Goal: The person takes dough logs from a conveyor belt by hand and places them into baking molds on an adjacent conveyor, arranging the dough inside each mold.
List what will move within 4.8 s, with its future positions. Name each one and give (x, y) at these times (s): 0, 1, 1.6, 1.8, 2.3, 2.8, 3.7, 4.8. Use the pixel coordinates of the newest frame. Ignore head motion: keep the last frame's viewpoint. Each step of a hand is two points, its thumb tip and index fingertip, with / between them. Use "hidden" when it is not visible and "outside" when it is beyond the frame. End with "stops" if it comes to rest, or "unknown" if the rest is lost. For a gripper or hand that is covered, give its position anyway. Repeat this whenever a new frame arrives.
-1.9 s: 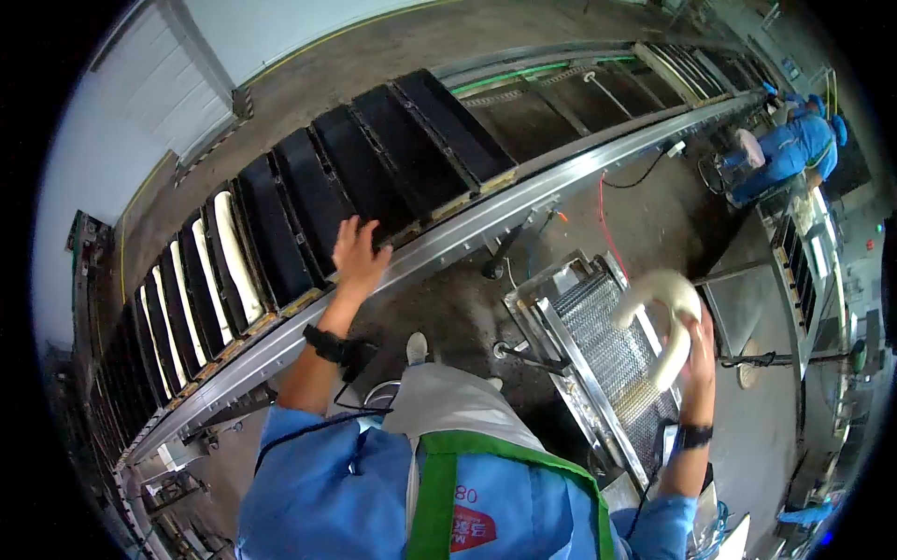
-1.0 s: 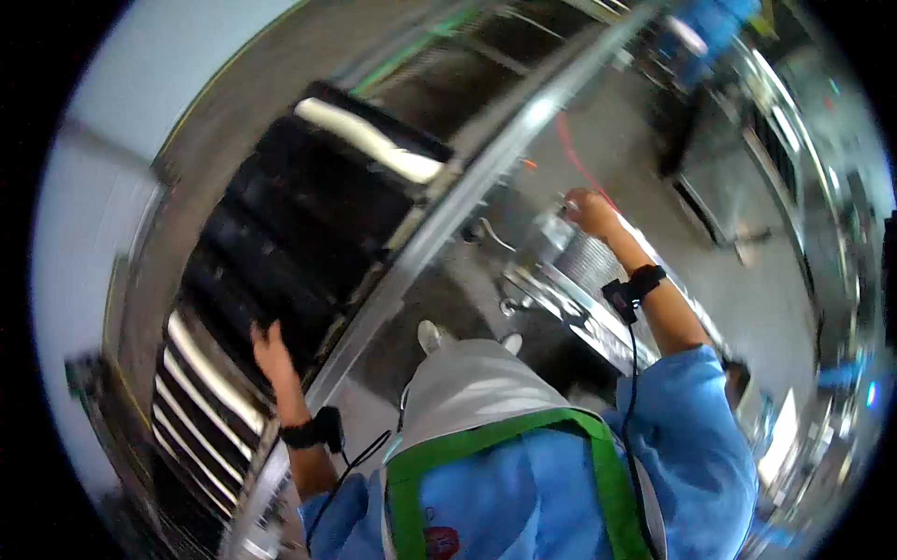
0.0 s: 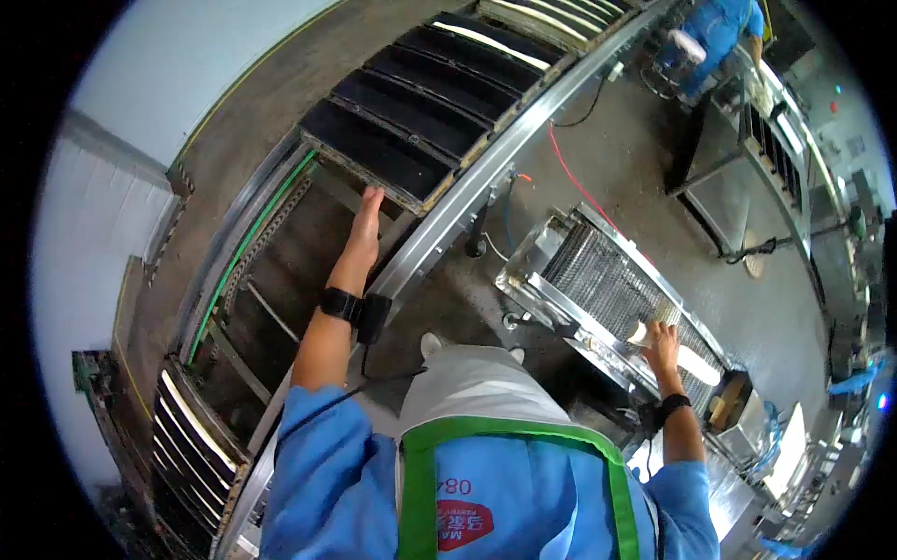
white dough log: (678, 354) (336, 172) stops
white dough log: hidden hidden (700, 375) (728, 370) (428, 94) (393, 157) (393, 157) (254, 267)
white dough log: hidden hidden hidden hidden hidden hidden (738, 356) (258, 234)
black five-slot baking mold: (432, 105) (409, 122) (440, 117) (423, 114) (377, 122) (406, 117) (380, 148) (302, 231)
left hand: (380, 193)/(374, 190) (364, 193)/(369, 189) (403, 193)/(391, 183) (400, 195)/(379, 200) (386, 203)/(372, 199) (376, 211)/(375, 205) (343, 255)/(325, 255) (262, 240)/(252, 231)
right hand: (648, 349)/(655, 321) (529, 239)/(529, 220) (660, 360)/(669, 340) (717, 338)/(736, 315) (620, 85)/(603, 80) (568, 257)/(566, 250) (741, 352)/(747, 343) (484, 252)/(473, 235)

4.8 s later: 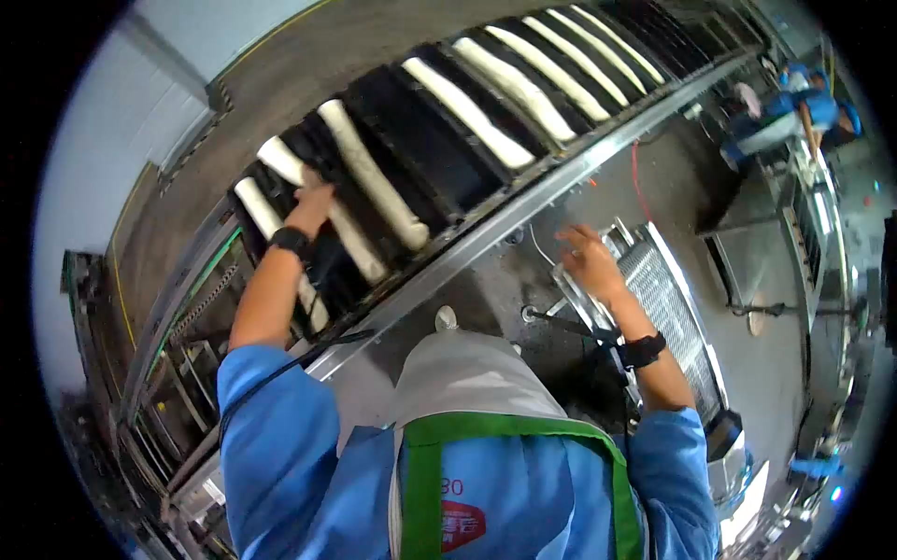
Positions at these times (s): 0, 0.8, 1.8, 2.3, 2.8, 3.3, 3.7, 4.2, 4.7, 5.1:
white dough log: (468, 113) (468, 113) (468, 113) (468, 113) (427, 124) (430, 134) (430, 134) hidden hidden hidden
white dough log: (324, 206) (275, 223) (275, 223) (275, 223) (275, 223) (275, 223) (275, 223) hidden hidden hidden
white dough log: hidden (733, 418) (520, 62) (388, 145) (357, 124) (374, 144) (394, 142) hidden hidden hidden
white dough log: hidden hidden hidden hidden hidden hidden hidden (804, 251) (776, 278) (761, 268)
black five-slot baking mold: (376, 182) (344, 180) (323, 197) (322, 201) (322, 201) (322, 201) (322, 201) hidden hidden hidden
black five-slot baking mold: (673, 39) (673, 39) (673, 39) (673, 39) (673, 39) (673, 39) (673, 39) (704, 69) (701, 79) (700, 76)
left hand: (333, 181)/(319, 168) (416, 226)/(419, 228) (399, 257)/(374, 238) (414, 190)/(402, 168) (418, 94)/(415, 92) (361, 123)/(352, 121) (381, 87)/(366, 81) (670, 87)/(661, 73) (687, 111)/(657, 100) (691, 111)/(664, 94)
right hand: (569, 254)/(564, 235) (717, 405)/(722, 397) (567, 167)/(557, 116) (507, 177)/(492, 176) (499, 188)/(497, 189) (583, 116)/(565, 114) (657, 107)/(647, 99) (727, 175)/(725, 168) (770, 306)/(777, 295) (772, 296)/(773, 294)

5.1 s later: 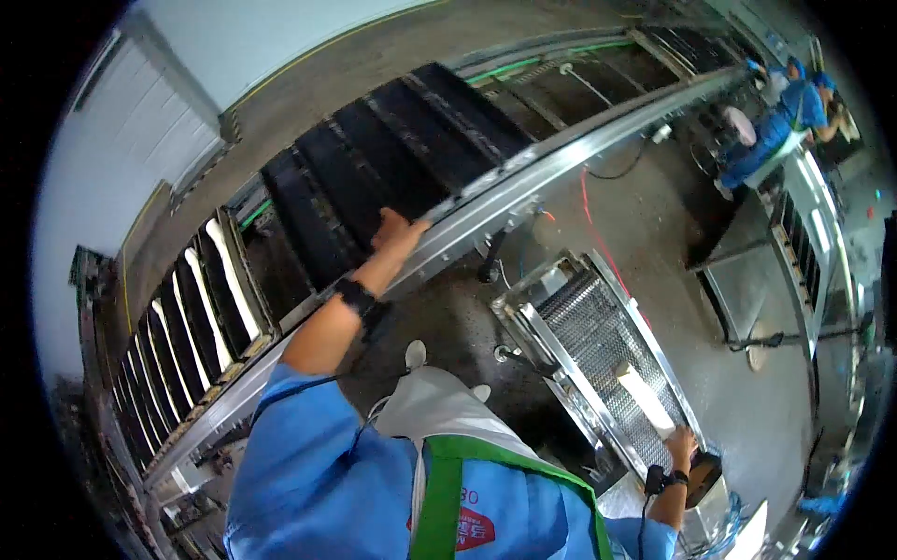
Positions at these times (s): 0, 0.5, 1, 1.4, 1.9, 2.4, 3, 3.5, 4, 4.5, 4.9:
white dough log: (649, 402) (561, 238) (380, 153) stops
white dough log: hidden hidden hidden (653, 410) (661, 416) (565, 136) (429, 146) stops
white dough log: hidden hidden hidden hidden hidden hidden (672, 434) (681, 438) (717, 360) (516, 96) (470, 130)
black five-slot baking mold: (392, 168) (420, 149) (416, 147) (463, 142) (499, 127) (483, 114) (499, 114) (509, 123) (477, 126) (456, 123) (474, 125)
left hand: (424, 224)/(383, 210) (358, 202)/(349, 208) (366, 196)/(361, 205) (418, 205)/(392, 195) (467, 178)/(464, 154) (462, 166)/(455, 150) (461, 165)/(458, 150) (464, 162)/(460, 148) (435, 173)/(429, 158) (420, 178)/(413, 164) (423, 182)/(421, 167)
right hand: (668, 438)/(674, 432) (570, 238)/(579, 219) (398, 189)/(405, 178) (616, 388)/(633, 369) (639, 382)/(647, 374) (730, 184)/(737, 181) (607, 330)/(616, 319) (649, 434)/(662, 415) (761, 368)/(777, 362) (580, 127)/(590, 117) (603, 298)/(610, 281)

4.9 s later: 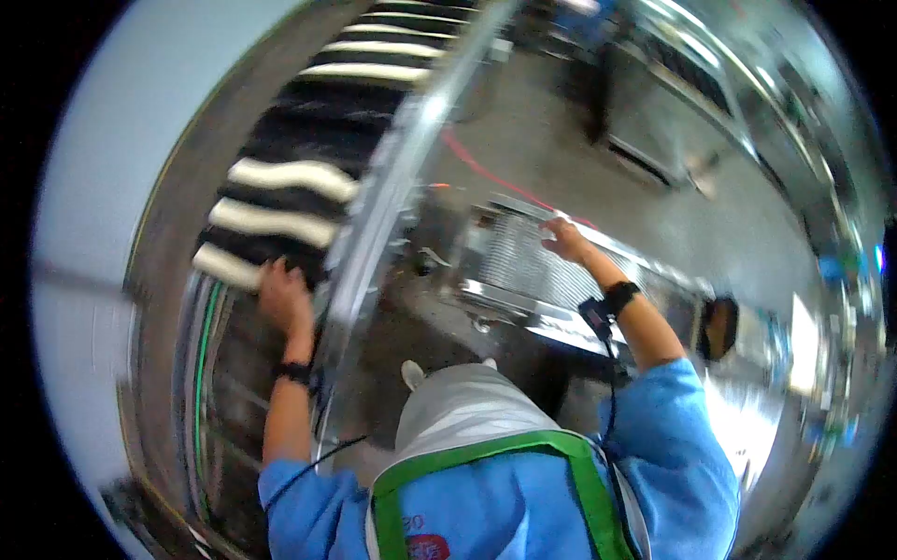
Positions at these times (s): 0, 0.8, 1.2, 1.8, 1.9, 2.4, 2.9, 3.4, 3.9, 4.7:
white dough log: hidden (708, 317) (692, 228) (312, 167) stops
white dough log: hidden hidden hidden hidden hidden hidden (698, 315) (730, 289) (453, 90) (322, 171)
black five-slot baking mold: (297, 179) (303, 181) (300, 191) (287, 193) (290, 195) (287, 210) (274, 220) (288, 223) (260, 264) (290, 234)
left hand: (293, 274)/(281, 261) (290, 275)/(282, 263) (286, 288)/(273, 275) (275, 294)/(263, 281) (276, 296)/(263, 283) (285, 283)/(273, 271) (344, 233)/(335, 213) (368, 233)/(353, 211) (362, 261)/(341, 243) (362, 169)/(345, 160)
right hand: (540, 245)/(536, 223) (689, 315)/(689, 303) (732, 224)/(737, 209) (402, 146)/(401, 128) (435, 175)/(433, 162) (614, 279)/(618, 266) (693, 307)/(694, 295) (738, 271)/(745, 256) (551, 146)/(547, 94) (629, 183)/(621, 177)

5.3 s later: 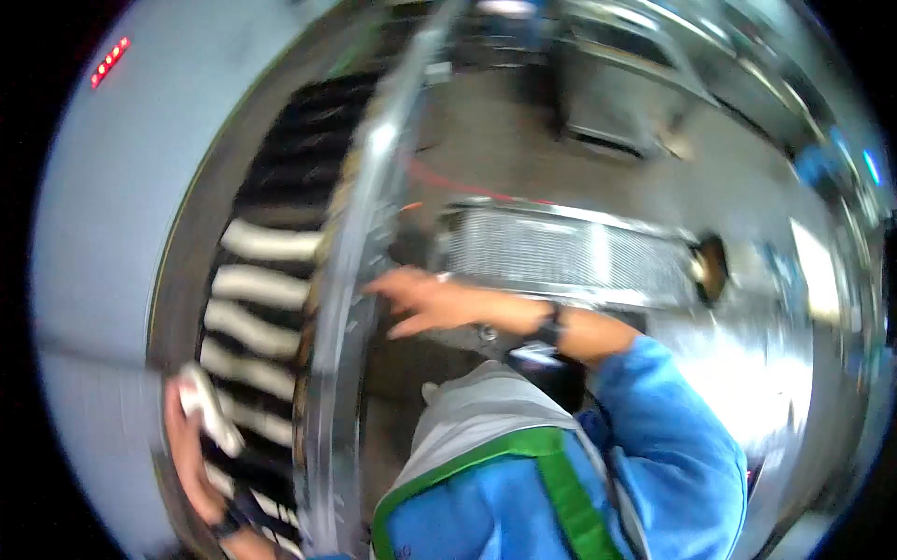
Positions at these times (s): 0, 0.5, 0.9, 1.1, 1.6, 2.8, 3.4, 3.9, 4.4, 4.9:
white dough log: (210, 409) (630, 287) (827, 353) (792, 384) stops
white dough log: (698, 269) (698, 269) (698, 269) (698, 269) (645, 258) (464, 155) (370, 132) stops
white dough log: hidden hidden hidden hidden hidden hidden hidden (632, 240) (608, 214) (574, 183)
black five-slot baking mold: (306, 147) (306, 147) (306, 147) (306, 147) (306, 147) (316, 302) (321, 332) (314, 288) (341, 226) (370, 171)
left hand: (194, 415)/(182, 381) (634, 303)/(653, 280) (608, 274)/(609, 262) (575, 267)/(580, 256) (459, 304)/(462, 292) (344, 320)/(325, 305) (315, 355)/(303, 359) (322, 295)/(310, 301) unknown
right hand: (399, 334)/(370, 288) (695, 312)/(710, 288) (815, 342)/(826, 341) (759, 326)/(759, 327) (687, 270)/(685, 256) (411, 148)/(411, 143) (359, 221)/(358, 219) (510, 231)/(509, 229) unknown

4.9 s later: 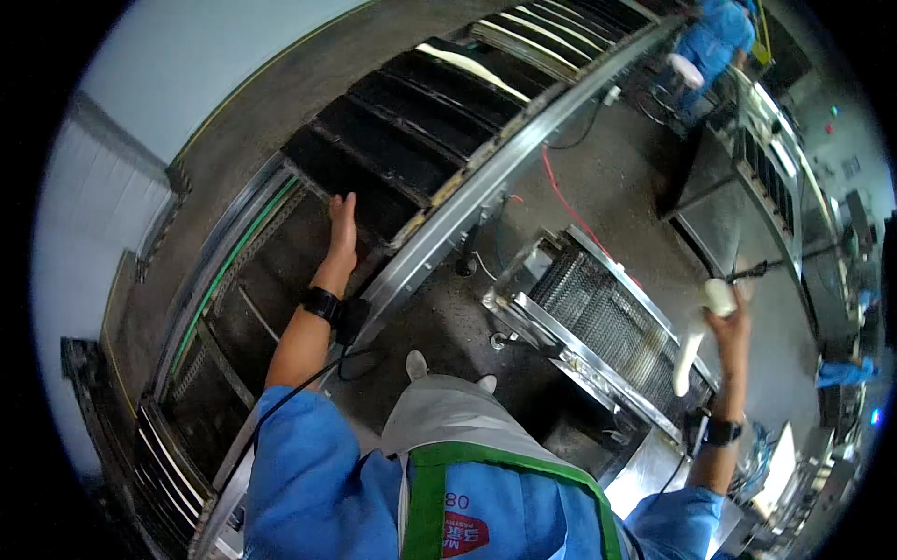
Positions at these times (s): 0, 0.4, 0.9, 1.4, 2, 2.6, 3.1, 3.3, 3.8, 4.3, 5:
white dough log: (701, 325) (457, 122) (325, 185) (285, 222) (294, 234) (286, 234) stops
white dough log: hidden hidden hidden (696, 397) (722, 339) (336, 215) stops
white dough log: hidden hidden hidden hidden hidden hidden (718, 412) (718, 412) (723, 388) (612, 158) (400, 178)
black five-slot baking mold: (418, 129) (389, 131) (386, 131) (368, 158) (368, 167) (351, 173) (367, 152) (372, 150) (377, 175) (343, 192) (402, 178)
left hand: (351, 192)/(335, 197) (334, 201)/(335, 196) (352, 202)/(338, 193) (327, 256)/(314, 229) (352, 284)/(330, 247) (342, 294)/(322, 255) (322, 251)/(318, 237) (327, 251)/(320, 238) (329, 281)/(320, 261) (312, 302)/(302, 286) (433, 216)/(422, 190)
right hand: (706, 311)/(723, 283) (616, 121)/(623, 100) (495, 268)/(491, 248) (647, 387)/(661, 365) (773, 329)/(787, 302) (410, 249)/(399, 219) (590, 342)/(600, 321) (667, 380)/(674, 366) (715, 375)/(727, 361) (762, 220)/(755, 178) (609, 332)/(610, 320)

